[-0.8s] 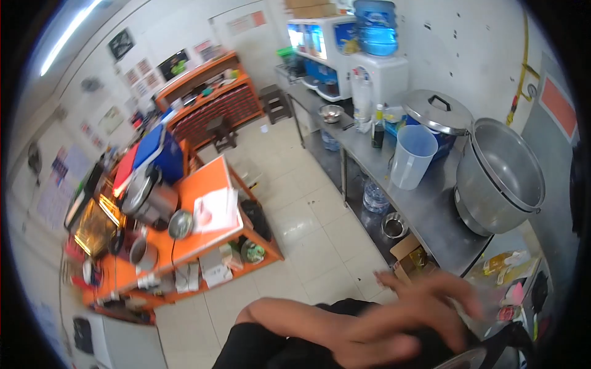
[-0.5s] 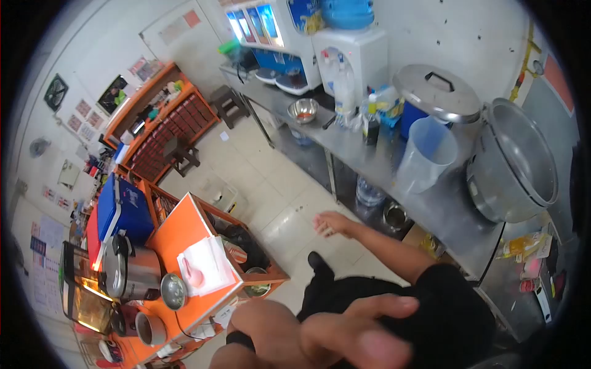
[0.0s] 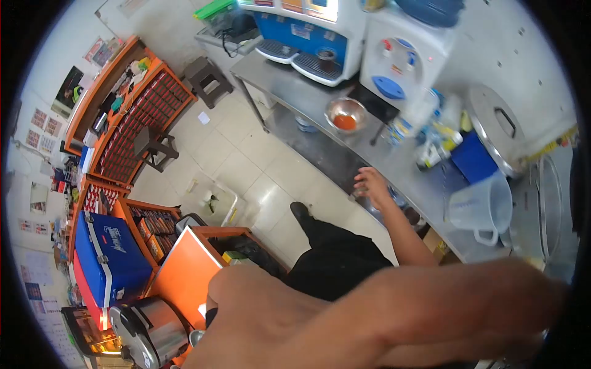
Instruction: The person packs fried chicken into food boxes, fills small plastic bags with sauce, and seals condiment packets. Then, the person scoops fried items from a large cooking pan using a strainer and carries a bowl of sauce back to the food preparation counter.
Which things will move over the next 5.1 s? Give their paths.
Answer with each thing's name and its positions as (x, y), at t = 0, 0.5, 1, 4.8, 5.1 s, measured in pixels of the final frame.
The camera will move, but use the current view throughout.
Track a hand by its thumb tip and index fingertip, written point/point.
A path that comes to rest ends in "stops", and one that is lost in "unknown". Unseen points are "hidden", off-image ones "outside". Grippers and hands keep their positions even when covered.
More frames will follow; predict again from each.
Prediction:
steel bowl with red sauce: (345, 115) (350, 118) (307, 120) hidden (82, 163)
left hand: outside/(503, 331) (152, 21)/(192, 4) (120, 35)/(138, 24) unknown
right hand: (362, 170)/(360, 169) (359, 127)/(366, 128) (323, 129)/(325, 134) unknown

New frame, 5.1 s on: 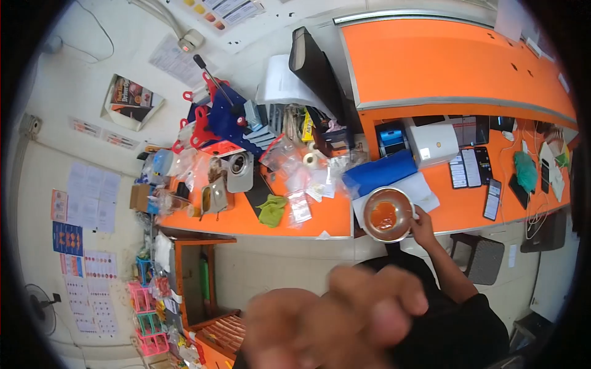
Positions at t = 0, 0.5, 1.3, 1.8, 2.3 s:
steel bowl with red sauce: (388, 215) (330, 233) (221, 303) (189, 318) (192, 343)
left hand: outside/(310, 327) (166, 339)/(154, 290) outside/(136, 368) (129, 361)/(123, 351) outside/(131, 364)
right hand: (408, 214)/(406, 204) (349, 225)/(344, 216) (219, 294)/(216, 292) (184, 310)/(182, 311) (186, 337)/(186, 338)

